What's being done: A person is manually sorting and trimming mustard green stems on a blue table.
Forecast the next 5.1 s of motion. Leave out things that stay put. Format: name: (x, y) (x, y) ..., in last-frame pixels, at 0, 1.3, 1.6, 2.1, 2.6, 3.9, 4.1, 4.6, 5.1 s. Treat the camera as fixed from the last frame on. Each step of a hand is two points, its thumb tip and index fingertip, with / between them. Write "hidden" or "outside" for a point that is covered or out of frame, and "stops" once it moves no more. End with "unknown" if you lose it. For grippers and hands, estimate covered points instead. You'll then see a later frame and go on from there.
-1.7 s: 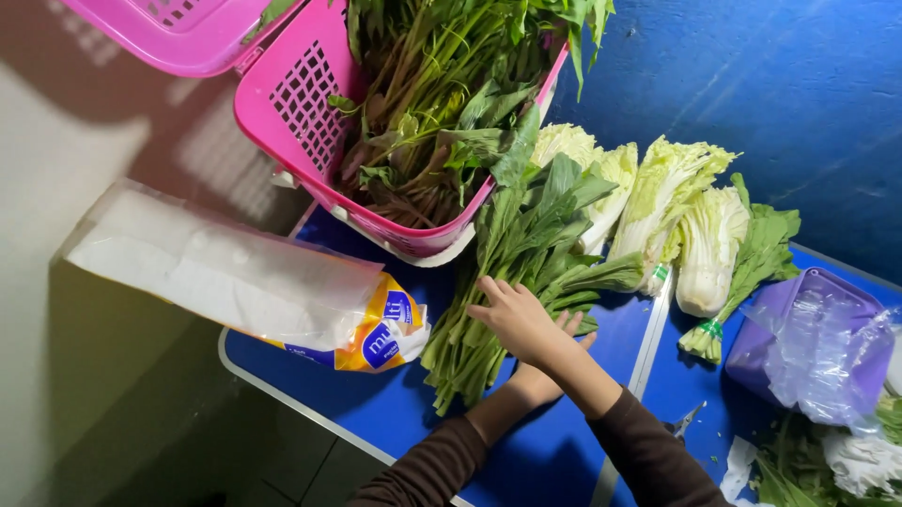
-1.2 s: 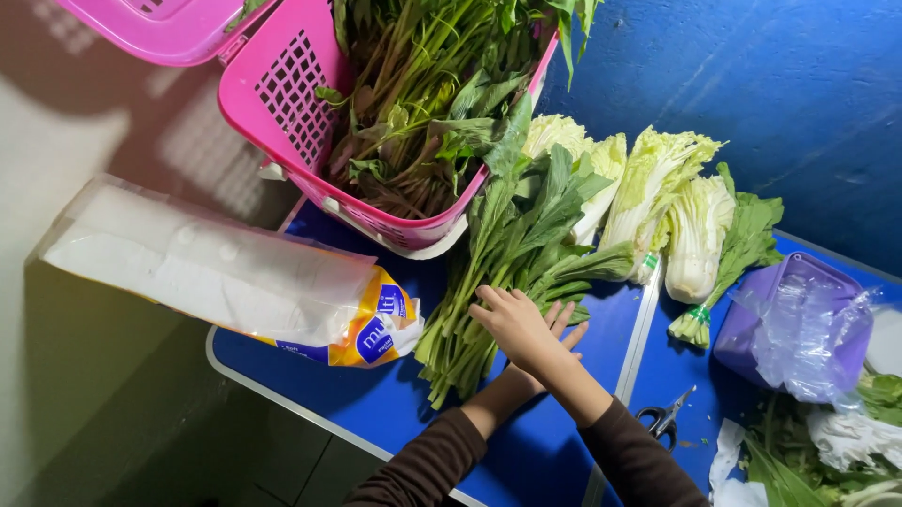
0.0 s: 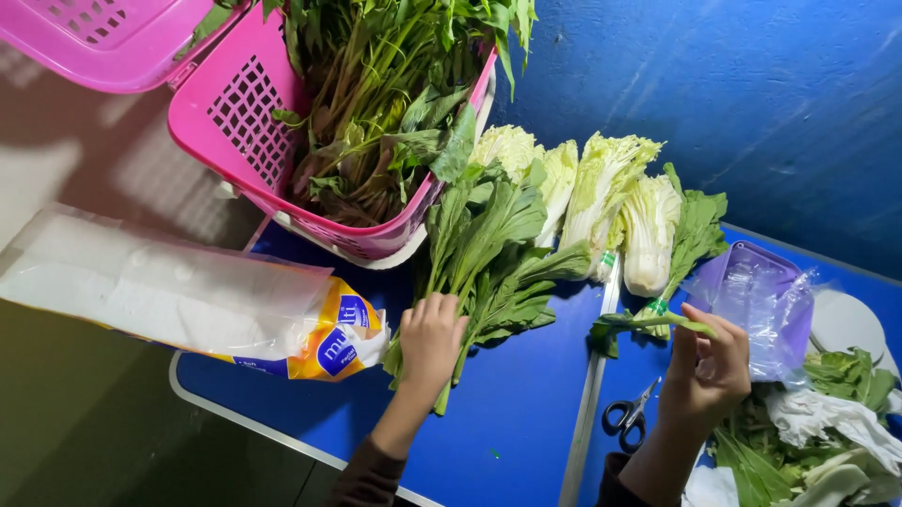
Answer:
small bunch of mustard green stems: (648, 325) (661, 348) (638, 378) (640, 348) (589, 336) (624, 323) (620, 323) (619, 321) (623, 315)
short mustard green stem: hidden (516, 302) (604, 337) (569, 318) hidden hidden hidden hidden hidden
left hand: (467, 320)/(456, 302) (510, 299)/(504, 289) (588, 343)/(582, 333) (570, 322)/(570, 270) (584, 329)/(588, 315) (621, 329)/(618, 328) (621, 324)/(611, 323) (617, 321)/(628, 300) (617, 312)/(622, 306)
right hand: (681, 326)/(685, 314) (672, 349)/(675, 337) (657, 361)/(671, 349) (630, 351)/(643, 332) (591, 339)/(601, 323) (612, 333)/(618, 317) (616, 334)/(613, 315) (610, 335)/(604, 326) (611, 338)/(611, 319)

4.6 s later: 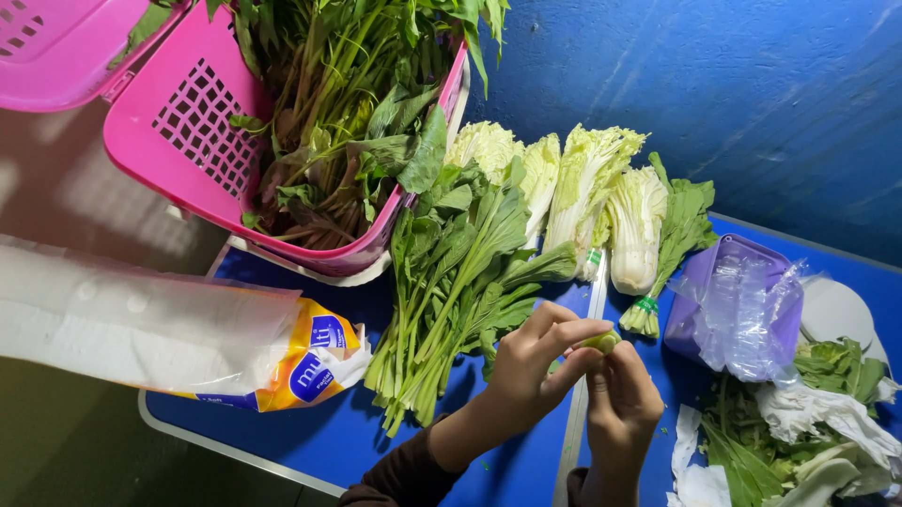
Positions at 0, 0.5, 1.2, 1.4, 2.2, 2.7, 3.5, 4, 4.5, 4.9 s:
small bunch of mustard green stems: (598, 345) (602, 339) (605, 335) (602, 333) (604, 342) (623, 344) (592, 359) (603, 354) (593, 340) (615, 356)
left hand: (594, 350)/(607, 325) (595, 340)/(599, 333) (605, 351)/(601, 341) (601, 350)/(593, 343) (605, 360)/(613, 328) (595, 344)/(615, 298) (581, 329)/(585, 307) (594, 371)/(600, 354) (594, 341)/(596, 327) (540, 308)/(534, 296)
right hand: (590, 358)/(584, 347) (590, 360)/(590, 338) (595, 355)/(599, 337) (594, 360)/(601, 334) (606, 363)/(618, 329) (621, 343)/(629, 330) (592, 356)/(604, 342) (607, 338)/(629, 320) (589, 346)/(613, 324) (622, 346)/(641, 334)

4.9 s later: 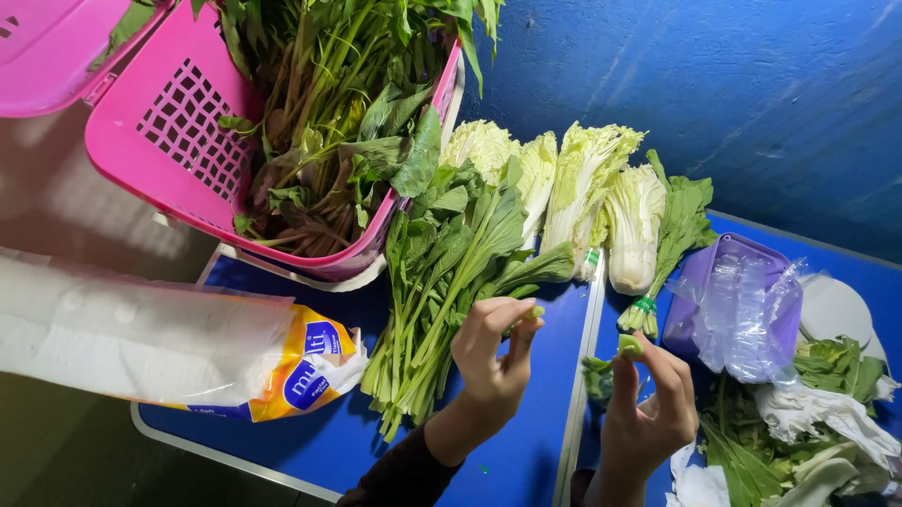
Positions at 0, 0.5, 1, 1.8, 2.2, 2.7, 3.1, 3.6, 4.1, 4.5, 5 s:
small bunch of mustard green stems: (613, 363) (597, 358) (590, 365) (594, 341) (594, 346) (600, 348) (602, 347) (606, 344) (596, 344) (593, 348) (592, 358)
left hand: (537, 317)/(530, 305) (596, 358)/(600, 341) (585, 355)/(589, 347) (590, 351)/(593, 345) (587, 351)/(589, 347) (589, 349)/(598, 320) (590, 359)/(604, 321) (598, 361)/(611, 322) (595, 353)/(604, 331) (596, 352)/(602, 324) (586, 357)/(605, 354)
right hand: (620, 353)/(640, 342) (587, 368)/(620, 357) (601, 359)/(623, 344) (587, 358)/(613, 342) (589, 360)/(616, 344) (584, 359)/(615, 345) (593, 362)/(617, 360) (599, 358)/(625, 347) (594, 356)/(624, 347) (594, 367)/(616, 368) (586, 379)/(604, 381)

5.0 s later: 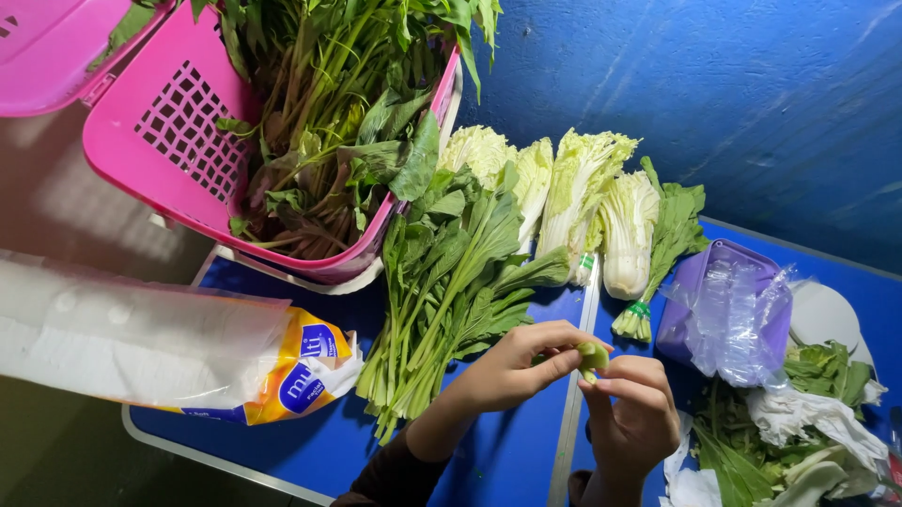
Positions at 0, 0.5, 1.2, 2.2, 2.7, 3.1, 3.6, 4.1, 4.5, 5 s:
small bunch of mustard green stems: (591, 359) (605, 355) (530, 331) (514, 302) (582, 359) (581, 352) (559, 349) (555, 374) (552, 374) (575, 360)
left hand: (585, 358)/(603, 356) (596, 375)/(602, 369) (528, 302)/(530, 289) (522, 315)/(513, 298) (591, 355)/(594, 341) (583, 349)/(582, 341) (557, 326)/(559, 314) (564, 326)/(553, 299) (561, 327)/(567, 313) (589, 353)/(591, 331)
right hand: (584, 380)/(602, 382) (617, 360)/(639, 365) (562, 388)/(568, 388) (686, 463)/(651, 416) (585, 373)/(596, 352) (580, 353)/(588, 343) (559, 356)/(566, 348) (564, 356)/(571, 345) (562, 359)/(569, 340) (602, 377)/(617, 362)

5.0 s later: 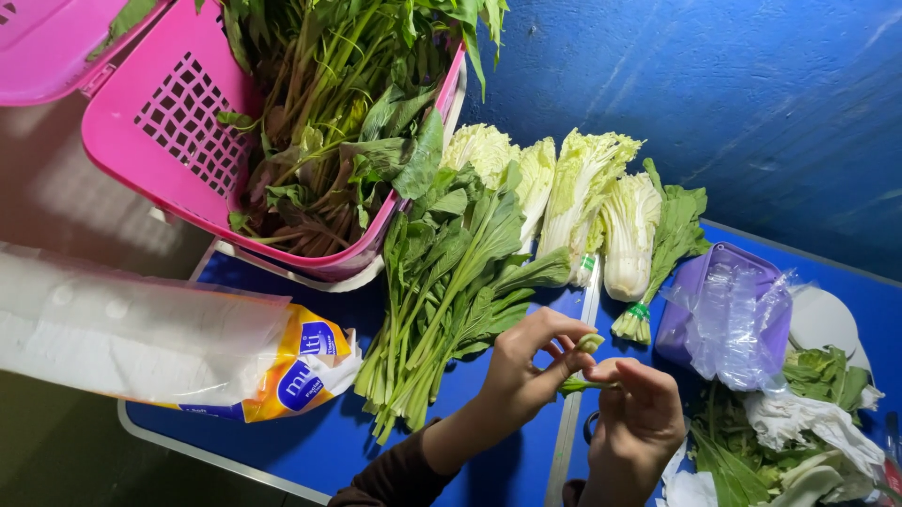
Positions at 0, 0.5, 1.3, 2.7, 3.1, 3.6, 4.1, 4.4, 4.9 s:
small bunch of mustard green stems: (578, 363) (573, 381) (600, 379) (600, 377) (617, 388) (617, 383) (624, 382) (623, 385) (620, 396)
left hand: (592, 356)/(595, 334) (594, 357)/(595, 333) (610, 386)/(612, 362) (618, 389)/(623, 358) (622, 397)/(634, 370) (619, 395)/(623, 374) (614, 391)/(622, 375) (613, 391)/(624, 378) (607, 371)/(596, 330)
right hand: (604, 380)/(620, 366) (608, 420)/(616, 391) (607, 394)/(623, 389) (644, 389)/(662, 398) (630, 414)/(658, 390) (620, 406)/(646, 389) (630, 396)/(655, 380) (630, 401)/(630, 361) (657, 402)/(660, 376)

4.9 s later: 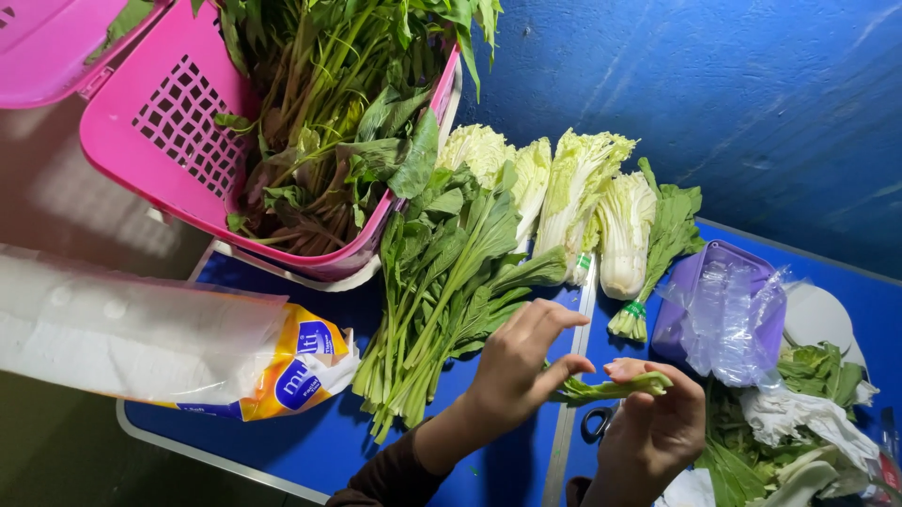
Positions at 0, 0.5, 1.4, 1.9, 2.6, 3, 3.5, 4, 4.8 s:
small bunch of mustard green stems: (609, 389) (602, 397) (594, 392) (592, 393) (575, 392) (576, 389) (574, 383) (581, 385) (591, 372)
long leafy mustard green stem: hidden hidden hidden (483, 270) (550, 302) (581, 336) (569, 357) (573, 356) (565, 367)
left hand: (597, 364)/(585, 324) (433, 284)/(409, 290) (456, 294)/(430, 288) (486, 295)/(483, 254) (548, 329)/(542, 322) (533, 360)/(586, 325) (563, 377)/(593, 344) (569, 359)/(588, 353) (591, 379)/(592, 366)
right hand: (644, 394)/(648, 369) (653, 397)/(659, 375) (643, 394)/(654, 371) (640, 392)/(653, 369) (597, 387)/(608, 361) (606, 378)/(619, 355) (578, 390)/(588, 364) (590, 393)/(600, 367) (597, 385)/(624, 360)

